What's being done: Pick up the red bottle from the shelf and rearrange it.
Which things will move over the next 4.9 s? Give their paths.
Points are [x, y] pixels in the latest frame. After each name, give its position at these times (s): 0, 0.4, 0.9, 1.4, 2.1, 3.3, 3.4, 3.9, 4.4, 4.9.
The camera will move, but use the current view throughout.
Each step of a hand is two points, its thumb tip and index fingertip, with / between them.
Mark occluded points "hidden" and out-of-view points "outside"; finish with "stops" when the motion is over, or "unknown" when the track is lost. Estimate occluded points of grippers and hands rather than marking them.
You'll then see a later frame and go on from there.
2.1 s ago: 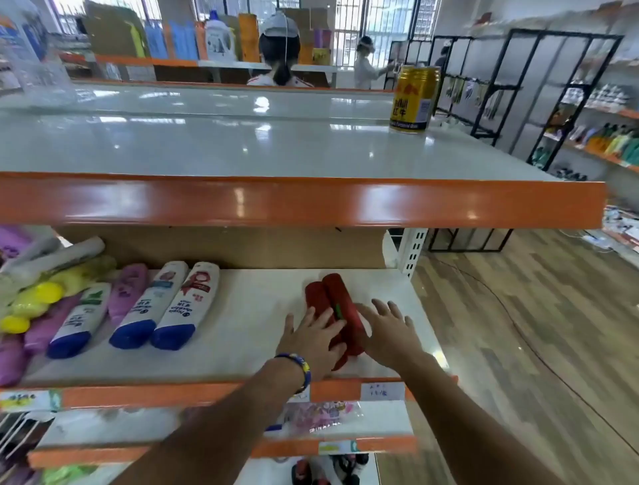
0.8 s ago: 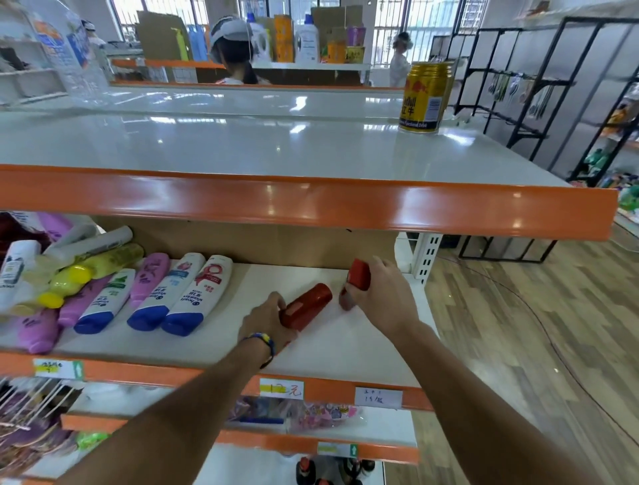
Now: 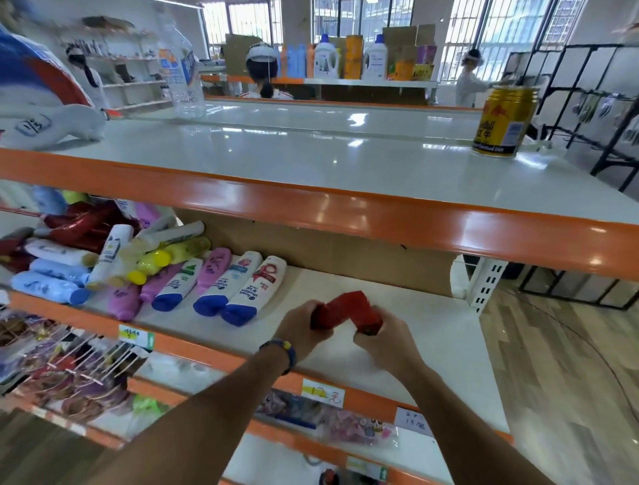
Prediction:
red shampoo bottle with green sticker: [363, 314] [327, 320] [151, 336] outside outside outside outside outside outside outside
red shampoo bottle with pale sticker: [332, 313] [254, 318] [42, 365] outside outside outside outside outside outside outside
left hand: [333, 330]/[326, 308] [267, 298]/[256, 291] [85, 338]/[44, 339] outside outside outside outside outside outside outside
right hand: [354, 338]/[357, 319] [305, 319]/[315, 303] [124, 322]/[143, 319] outside outside outside outside outside outside outside

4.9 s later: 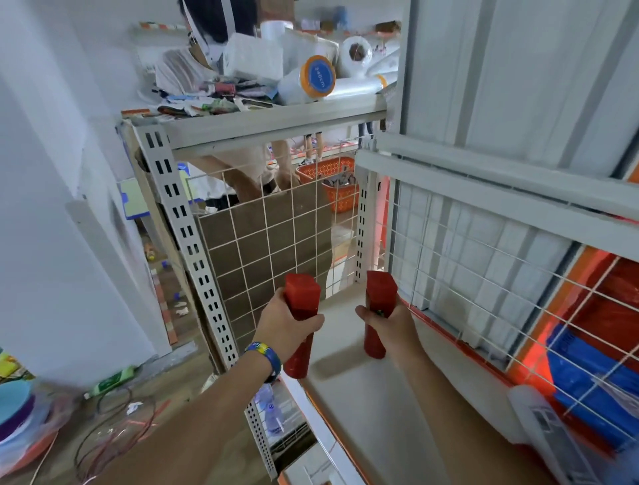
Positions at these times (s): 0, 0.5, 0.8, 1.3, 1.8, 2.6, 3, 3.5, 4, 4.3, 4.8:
red shampoo bottle with green sticker: [378, 313] [383, 295] [387, 277] [387, 273] [389, 268] stops
red shampoo bottle with pale sticker: [300, 325] [299, 299] [300, 299] [307, 291] [329, 285] [367, 290] stops
left hand: [326, 317]/[306, 299] [322, 293]/[296, 269] [321, 289]/[298, 271] [325, 279]/[310, 263] [343, 272]/[333, 258] [335, 291]/[334, 280] [326, 295]/[325, 285] [313, 311]/[316, 294] [315, 336]/[325, 316] [330, 344]/[341, 323] [351, 369]/[367, 342]
right hand: [355, 308]/[371, 294] [363, 311]/[384, 296] [368, 294]/[388, 284] [368, 297]/[387, 287] [348, 320]/[358, 306] [349, 312]/[362, 304] [351, 309]/[364, 299] [346, 313]/[364, 303] [365, 331]/[387, 314] [381, 339]/[410, 322] [409, 395]/[444, 376]

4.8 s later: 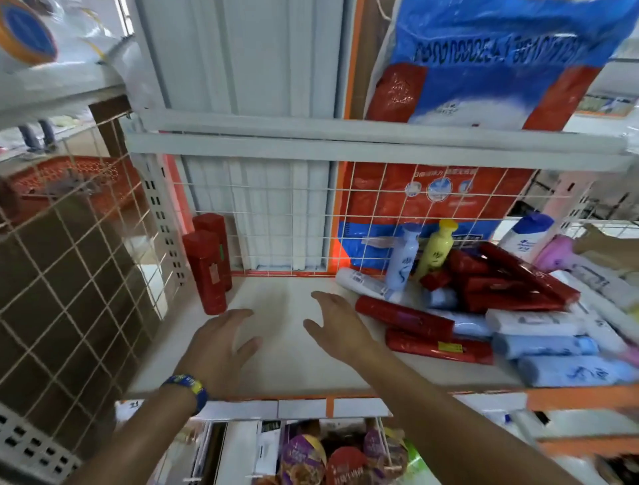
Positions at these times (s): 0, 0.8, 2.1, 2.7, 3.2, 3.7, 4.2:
red shampoo bottle with VS logo: [527, 272] [527, 272] [534, 262] [545, 261] [412, 299] [315, 312] [290, 306]
red shampoo bottle with purple sticker: [404, 316] [404, 316] [404, 318] [400, 292] [308, 323] [222, 335] [191, 349]
left hand: [259, 335]/[254, 308] [385, 323]/[392, 294] [430, 332]/[430, 299] [431, 308]/[411, 281] [337, 319]/[313, 306] [254, 334]/[223, 318] [218, 337]/[165, 317]
right hand: [307, 316]/[315, 289] [466, 314]/[469, 291] [539, 280]/[560, 269] [551, 226]/[548, 224] [389, 267]/[395, 266] [290, 299]/[295, 287] [284, 344]/[287, 317]

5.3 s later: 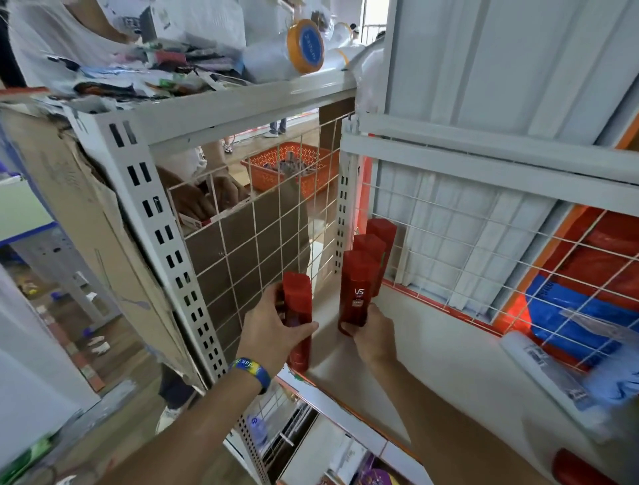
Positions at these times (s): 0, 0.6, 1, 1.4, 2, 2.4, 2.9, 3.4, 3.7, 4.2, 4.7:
red shampoo bottle with purple sticker: [298, 320] [328, 324] [341, 313] [341, 308] [335, 317] stops
red shampoo bottle with yellow sticker: [584, 470] [584, 470] [584, 470] [584, 470] [584, 470] [584, 470] [584, 470] [584, 470] [584, 470] outside outside
left hand: [320, 322]/[291, 281] [353, 328]/[321, 290] [362, 316]/[333, 283] [366, 313]/[332, 280] [366, 368]/[340, 362] [489, 416]/[468, 389] [612, 481]/[587, 434] outside/[614, 451] outside outside outside
right hand: [342, 325]/[354, 309] [355, 333]/[362, 316] [399, 361]/[409, 338] [403, 354]/[413, 327] [476, 379]/[485, 348] [580, 430]/[590, 397] outside outside outside outside outside

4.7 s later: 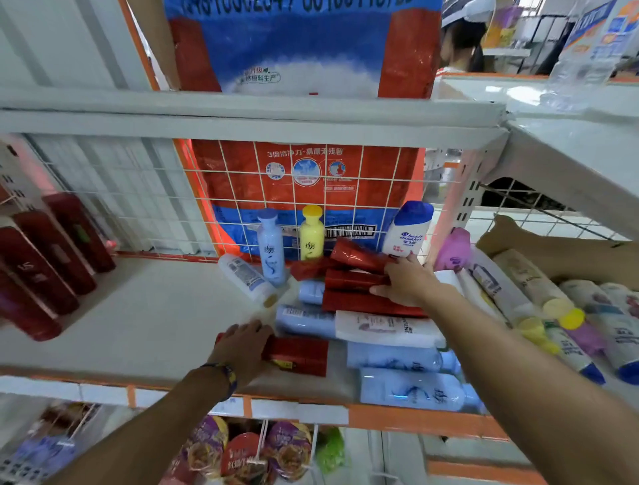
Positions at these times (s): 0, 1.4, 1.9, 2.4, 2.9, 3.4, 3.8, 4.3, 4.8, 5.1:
red shampoo bottle with yellow sticker: [278, 353] [68, 341] [13, 342] [50, 321] [53, 309] [58, 297] [64, 287] [55, 281] [59, 267] [78, 257]
red shampoo bottle with pink label: [359, 281] [183, 285] [125, 298] [137, 294] [151, 263] [130, 246] [125, 236] [125, 234] [123, 228] [123, 228]
left hand: [274, 352]/[271, 332] [88, 360]/[49, 365] [24, 359]/outside [57, 336]/[29, 317] [72, 302]/[30, 293] [82, 287]/[37, 277] [88, 276]/[43, 263] [82, 271]/[42, 257] [82, 257]/[47, 243] [93, 244]/[70, 234]
right hand: [372, 286]/[387, 270] [210, 309]/[213, 280] [157, 330]/[163, 311] [140, 320]/[149, 297] [143, 292]/[152, 270] [124, 271]/[131, 253] [118, 263]/[129, 251] [116, 261]/[127, 246] [128, 275]/[125, 268] [107, 302]/[114, 279]

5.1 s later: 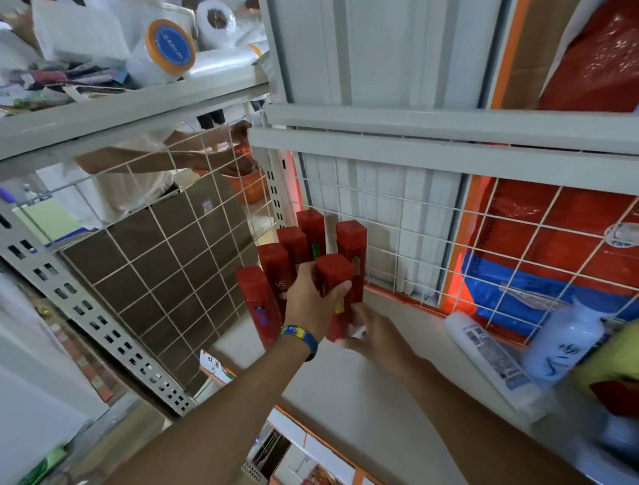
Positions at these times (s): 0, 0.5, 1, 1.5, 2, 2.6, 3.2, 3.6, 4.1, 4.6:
red shampoo bottle with yellow sticker: [335, 296] [338, 290] [340, 281] [339, 279] [341, 289] stops
left hand: [349, 283]/[328, 266] [336, 295]/[322, 277] [321, 318]/[323, 306] [318, 347]/[316, 332] [327, 396]/[325, 371] [375, 452]/[376, 434] [517, 445]/[520, 430] [604, 456]/[612, 446] outside/[637, 411] outside/[614, 400]
right hand: [335, 340]/[341, 312] [331, 322]/[338, 308] [334, 310]/[344, 299] [337, 313]/[345, 304] [353, 368]/[362, 353] [424, 457]/[444, 432] [574, 459]/[579, 434] outside outside outside

